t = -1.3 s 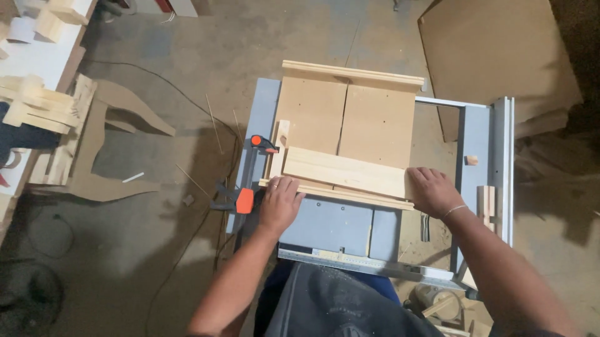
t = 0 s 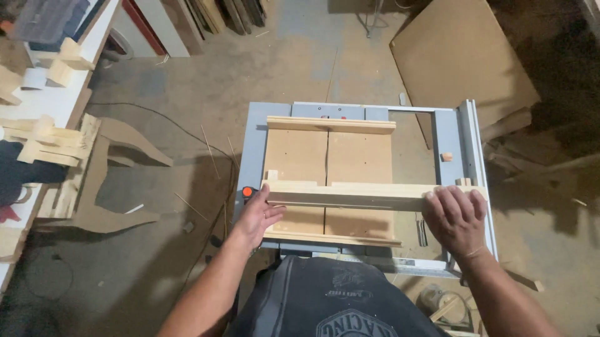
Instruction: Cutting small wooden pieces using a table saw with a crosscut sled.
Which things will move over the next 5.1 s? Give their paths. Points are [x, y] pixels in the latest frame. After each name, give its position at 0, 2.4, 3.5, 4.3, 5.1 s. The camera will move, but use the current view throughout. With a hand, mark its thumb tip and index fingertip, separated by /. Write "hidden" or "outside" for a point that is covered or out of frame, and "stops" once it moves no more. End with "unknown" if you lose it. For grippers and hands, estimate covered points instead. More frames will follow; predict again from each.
stack of long notched pine strips: [373, 196] [326, 148] [349, 202] [355, 197] [355, 202]
short notched wooden piece: [464, 184] [464, 184] [464, 184] [474, 198] [472, 200]
left hand: [266, 185]/[268, 191] [239, 134]/[244, 132] [286, 221]/[288, 189] [293, 214]/[294, 210] [303, 215]/[303, 186]

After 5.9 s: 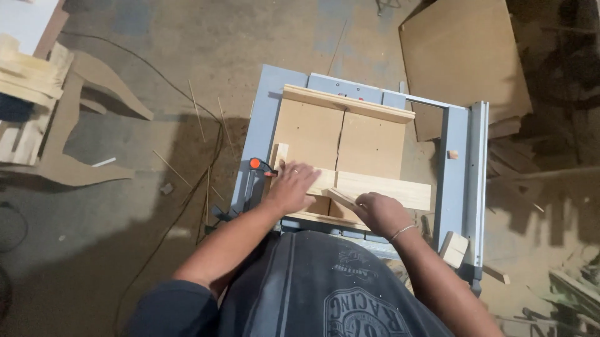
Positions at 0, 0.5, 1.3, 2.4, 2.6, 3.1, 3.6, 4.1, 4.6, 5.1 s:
stack of long notched pine strips: [354, 187] [356, 181] [358, 182] [361, 191] [360, 189] [357, 191] [363, 188] [357, 196] stops
short notched wooden piece: [349, 202] [337, 188] [338, 191] [327, 190] [323, 190] [335, 195] [319, 201] [387, 183] [431, 205] [437, 203]
left hand: [314, 202]/[317, 175] [321, 196]/[317, 189] [319, 198]/[317, 189] [322, 195]/[321, 188] [322, 196]/[322, 188] [322, 198]/[332, 168] [328, 187]/[331, 180] [325, 209]/[327, 183] [322, 200]/[320, 181] [323, 193]/[323, 177]
right hand: [354, 208]/[355, 204] [338, 199]/[337, 178] [342, 195]/[336, 181] [416, 208]/[427, 204] [384, 213]/[398, 178] [355, 211]/[351, 176] [332, 204]/[326, 180] [383, 198]/[391, 183] [416, 206]/[421, 207] [426, 204]/[424, 211]

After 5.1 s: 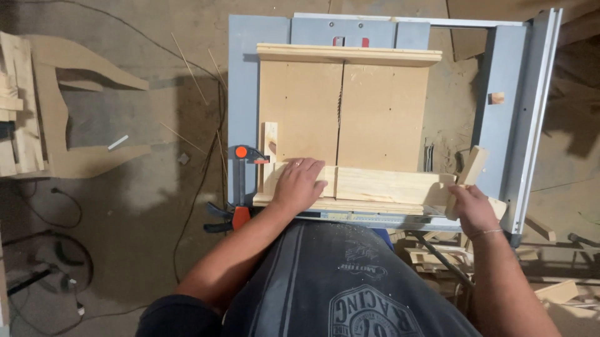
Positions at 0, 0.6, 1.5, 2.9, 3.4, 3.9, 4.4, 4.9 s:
stack of long notched pine strips: [365, 185] [370, 185] [395, 184] hidden hidden [392, 179] [372, 189] [369, 187]
short notched wooden piece: [466, 182] [464, 179] [491, 192] hidden hidden hidden [474, 185] [471, 192]
left hand: [324, 183]/[323, 163] [303, 166]/[302, 172] [269, 187]/[273, 191] [360, 217]/[366, 208] [354, 201]/[364, 182] [346, 184]/[334, 155] [339, 211]/[330, 169] [329, 219]/[335, 182]
right hand: [450, 187]/[449, 191] [447, 186]/[453, 192] [476, 188]/[476, 196] unknown

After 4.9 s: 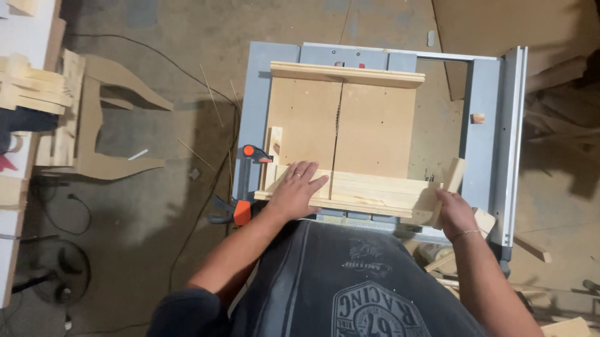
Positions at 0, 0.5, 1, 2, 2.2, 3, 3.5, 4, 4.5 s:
short notched wooden piece: [449, 191] [429, 161] [330, 137] stops
left hand: [319, 214]/[326, 180] [314, 214]/[323, 176] [312, 207]/[316, 170] [325, 158]/[321, 129] [323, 155]/[321, 126] [322, 149]/[325, 135] stops
right hand: [429, 186]/[436, 191] [419, 171]/[419, 170] [320, 139]/[332, 142] [324, 152]/[332, 154] [327, 153]/[331, 157] [330, 153]/[337, 151] [325, 154]/[329, 155] [329, 153]/[332, 156] [331, 166]/[334, 164]

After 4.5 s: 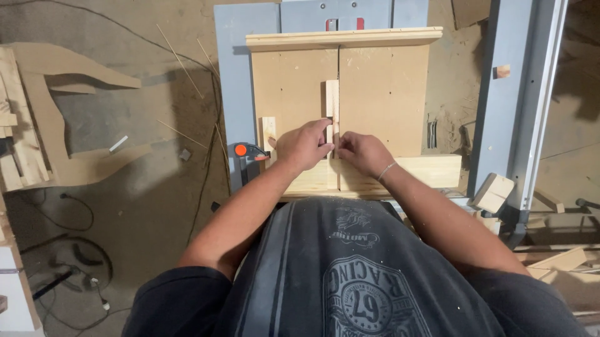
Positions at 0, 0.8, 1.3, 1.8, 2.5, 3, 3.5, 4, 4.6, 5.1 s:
short notched wooden piece: [333, 120] [332, 120] [332, 121] [332, 123] [333, 123] [334, 125] [335, 126] [337, 134] [331, 118] [331, 118]
left hand: [329, 147]/[329, 122] [321, 138]/[329, 126] [324, 139]/[327, 125] [328, 155]/[330, 129] [330, 156]/[330, 129] [331, 157]/[331, 130] [331, 158]/[331, 130] [336, 171]/[334, 135] [331, 155]/[319, 137] [322, 198]/[315, 162]
right hand: [338, 154]/[341, 150] [364, 160]/[361, 146] [458, 159]/[454, 166] [449, 162]/[459, 165] [449, 165]/[458, 168] [448, 165]/[458, 164] [445, 175]/[455, 173] [374, 202]/[387, 165] [358, 203]/[346, 160] [359, 201]/[348, 161]

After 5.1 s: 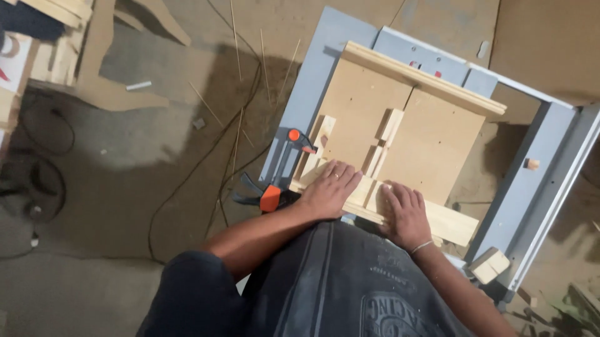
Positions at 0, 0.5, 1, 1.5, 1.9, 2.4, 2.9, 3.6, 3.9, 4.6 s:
wooden crosscut sled: [392, 143] [392, 143] [392, 143] [392, 143] [392, 143] [392, 143] [405, 111] [416, 92] [412, 95] [406, 114]
stack of long notched pine strips: [394, 202] [395, 202] [390, 202] [392, 201] [395, 204] [392, 204] [406, 170] [416, 156] [413, 158] [404, 175]
short notched wooden piece: [384, 143] [384, 143] [384, 143] [384, 143] [386, 143] [396, 123] [488, 143] [456, 137] [444, 135] [452, 139]
left hand: [348, 209]/[359, 173] [342, 206]/[360, 172] [349, 207]/[363, 173] [351, 212]/[365, 176] [351, 211]/[366, 176] [345, 207]/[360, 176] [357, 176]/[375, 142] [367, 154]/[387, 120] [366, 159]/[385, 124] [361, 175]/[378, 143]
right hand: [375, 225]/[383, 185] [478, 209]/[480, 215] [472, 224]/[473, 228] [469, 204]/[527, 199] [387, 168]/[401, 146] [386, 148]/[419, 117] [478, 165]/[509, 149] [455, 158]/[471, 143] [452, 159]/[461, 141] [453, 167]/[462, 148]

